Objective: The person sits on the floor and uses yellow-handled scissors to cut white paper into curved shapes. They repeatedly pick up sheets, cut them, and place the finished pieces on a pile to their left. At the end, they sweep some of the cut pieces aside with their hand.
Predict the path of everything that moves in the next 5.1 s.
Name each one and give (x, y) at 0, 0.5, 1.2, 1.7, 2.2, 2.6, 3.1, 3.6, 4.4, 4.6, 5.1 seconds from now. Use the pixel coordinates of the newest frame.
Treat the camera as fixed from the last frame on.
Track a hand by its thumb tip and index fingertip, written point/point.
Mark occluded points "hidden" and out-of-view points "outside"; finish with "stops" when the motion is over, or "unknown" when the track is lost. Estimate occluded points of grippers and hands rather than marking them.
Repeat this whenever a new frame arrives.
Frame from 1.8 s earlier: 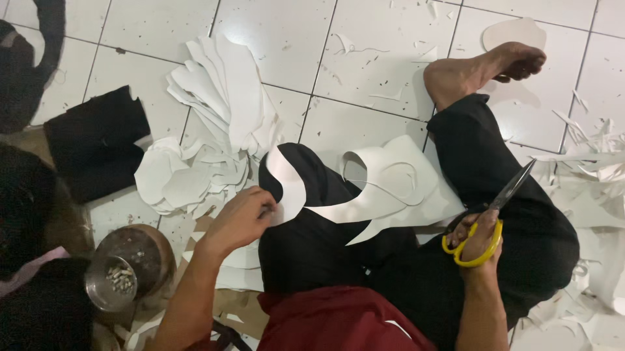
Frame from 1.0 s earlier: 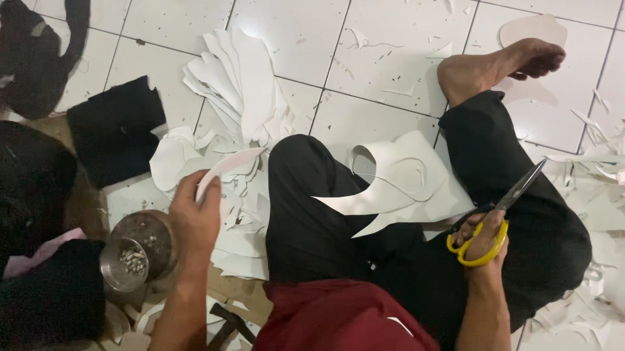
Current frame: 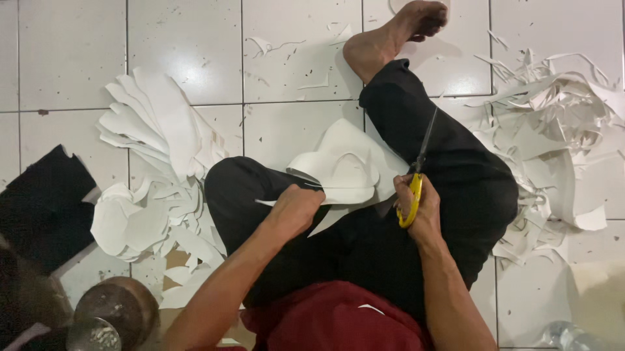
yellow-handled scissors: (417, 175) (418, 174) (413, 170) (393, 195) (379, 225) (379, 227) (388, 221) (397, 217) (403, 223) (393, 225) (418, 217)
large white paper sheet: (342, 171) (330, 150) (334, 150) (326, 127) (332, 134) (327, 134) (348, 137) (368, 148) (373, 171) (367, 164) (371, 158)
left hand: (314, 207)/(319, 200) (303, 109)/(289, 76) (312, 160)/(303, 152) (335, 153)/(321, 123) (346, 167)/(331, 136) (344, 167)/(329, 137) (361, 180)/(351, 144) (377, 196)/(373, 157) (369, 180)/(364, 157) (362, 176)/(362, 164) (379, 229)/(386, 218)
right hand: (396, 179)/(399, 180) (397, 179)/(398, 181) (392, 173)/(394, 175) (380, 196)/(378, 209) (373, 235)/(362, 232) (368, 229)/(363, 242) (373, 224)/(367, 235) (390, 217)/(372, 237) (373, 226)/(378, 219) (380, 231)/(372, 232) (386, 223)/(389, 229)

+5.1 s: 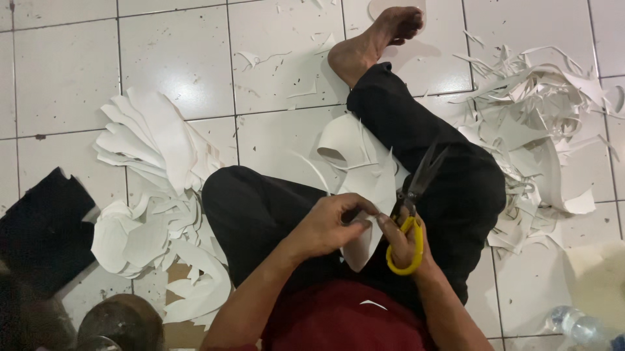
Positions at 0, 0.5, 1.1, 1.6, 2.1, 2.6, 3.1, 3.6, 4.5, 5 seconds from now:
yellow-handled scissors: (411, 210) (384, 221) (403, 214) (400, 210) (392, 213) (370, 239) (373, 226) (376, 225) (378, 218) (381, 219)
U-shaped white paper cutout: (359, 239) (361, 206) (344, 173) (357, 166) (336, 188) (281, 125) (338, 161) (339, 162) (333, 141) (331, 136)
left hand: (373, 222)/(379, 211) (363, 196)/(373, 172) (356, 188)/(341, 146) (316, 192)/(313, 181) (340, 241)/(345, 215) (330, 157)/(325, 132) (350, 174)/(343, 141) (353, 177)/(345, 144) (357, 181)/(348, 146) (355, 181)/(345, 138)
right hand: (382, 218)/(385, 224) (377, 231)/(365, 211) (401, 214)/(382, 229) (389, 212)/(382, 224) (379, 218)/(374, 228) (357, 251)/(350, 244) (366, 234)/(352, 233) (367, 229)/(357, 238) (366, 225)/(356, 227) (372, 223)/(365, 233)

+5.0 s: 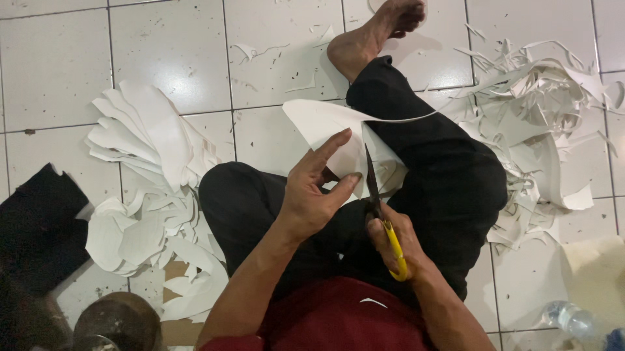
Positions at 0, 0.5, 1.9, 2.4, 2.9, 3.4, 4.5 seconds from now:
yellow-handled scissors: (382, 216) (385, 220) (379, 224) (373, 223) (372, 226) (377, 220) (418, 272)
U-shaped white paper cutout: (332, 132) (331, 133) (339, 126) (347, 147) (343, 148) (356, 167) (359, 189)
left hand: (356, 178)/(346, 134) (354, 182)/(350, 136) (342, 176)/(343, 134) (346, 184)/(347, 137) (338, 176)/(342, 141) (350, 184)/(356, 133) (349, 184)/(372, 138)
right hand: (372, 221)/(365, 230) (375, 225)/(370, 237) (368, 228)/(370, 235) (359, 234)/(354, 224) (359, 232)/(364, 240) (362, 238)/(354, 221) (381, 250)/(384, 225)

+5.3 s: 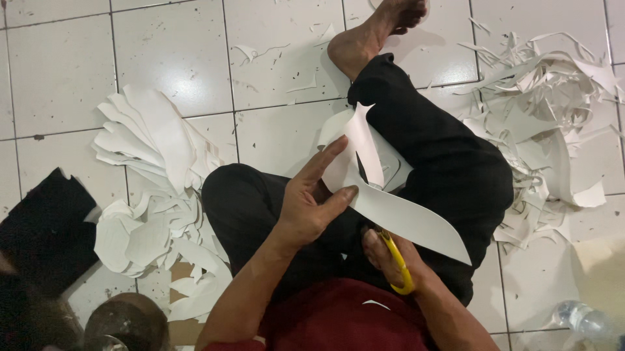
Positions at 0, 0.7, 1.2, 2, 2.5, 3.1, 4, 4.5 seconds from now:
U-shaped white paper cutout: (359, 185) (360, 176) (361, 171) (367, 172) (361, 167) (356, 162) (354, 161) (359, 170)
left hand: (353, 190)/(344, 141) (341, 181)/(363, 134) (348, 181)/(353, 130) (349, 185)/(368, 142) (354, 185)/(358, 139) (348, 173)/(352, 133) (352, 175)/(342, 131) (358, 181)/(349, 139)
right hand: (365, 232)/(365, 250) (372, 237)/(371, 247) (368, 235)/(372, 244) (378, 235)/(380, 250) (374, 230)/(374, 248) (374, 231)/(375, 248) (367, 232)/(362, 240) (370, 218)/(364, 228)

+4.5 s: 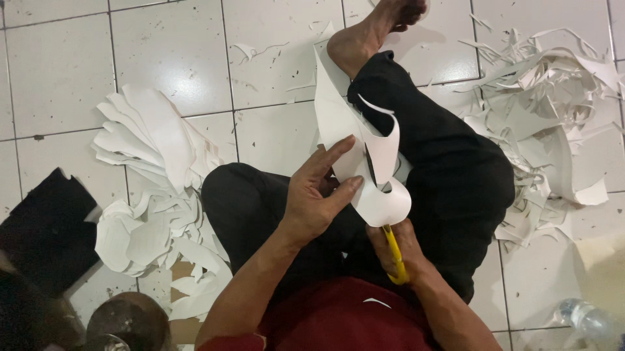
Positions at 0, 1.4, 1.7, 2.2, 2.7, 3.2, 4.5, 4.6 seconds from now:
yellow-handled scissors: (387, 229) (383, 220) (393, 219) (395, 221) (388, 207) (392, 207) (390, 196) (398, 190)
U-shaped white paper cutout: (359, 171) (363, 194) (372, 204) (376, 210) (374, 254) (380, 258) (256, 250) (259, 248)
left hand: (359, 182)/(349, 139) (355, 165)/(349, 136) (369, 180)/(365, 151) (362, 184)/(361, 151) (355, 187)/(358, 152) (363, 195)/(372, 161) (225, 229)/(202, 205) (262, 254)/(240, 218)
right hand: (370, 218)/(364, 228) (365, 224)/(365, 232) (376, 216)/(368, 216) (383, 221)/(375, 221) (381, 223)/(371, 228) (390, 215)/(384, 217) (381, 202)/(379, 212) (387, 192)/(385, 200)

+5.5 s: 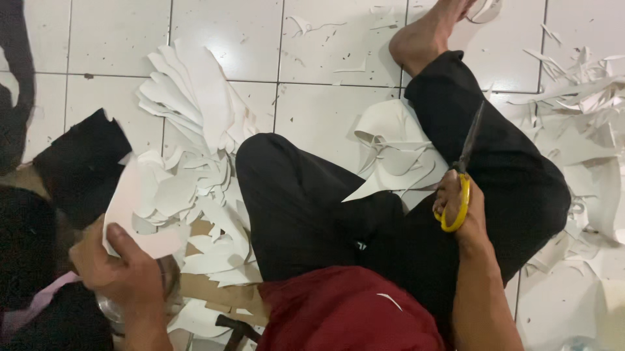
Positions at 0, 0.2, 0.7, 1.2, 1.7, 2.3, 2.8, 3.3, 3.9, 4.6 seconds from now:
yellow-handled scissors: (462, 173) (463, 174) (472, 174) (474, 174) (495, 174) (493, 171) (465, 164) (438, 155) (438, 159) (448, 163)
large white paper sheet: (393, 135) (393, 135) (393, 135) (393, 135) (445, 118) (450, 86) (397, 98) (389, 104) (414, 115) (468, 127)
U-shaped white paper cutout: (127, 219) (147, 198) hidden hidden hidden hidden hidden hidden hidden hidden
thin wavy white paper offcut: (376, 182) (376, 182) (376, 182) (362, 188) (376, 206) (395, 230) stops
left hand: (108, 228)/(106, 219) (188, 228)/(185, 212) (354, 183)/(351, 164) (404, 181)/(410, 155) (397, 163)/(398, 159) (350, 88)/(354, 65) (354, 152)/(341, 140) (344, 151)/(347, 149) (370, 166)/(369, 156) (378, 153)/(379, 139)
right hand: (446, 174)/(446, 179) (451, 175)/(447, 182) (460, 175)/(455, 186) (461, 173)/(454, 184) (483, 167)/(467, 179) (481, 167)/(466, 177) (433, 171)/(449, 166) (421, 165)/(431, 167) (431, 177)/(437, 167) (441, 179)/(446, 177)

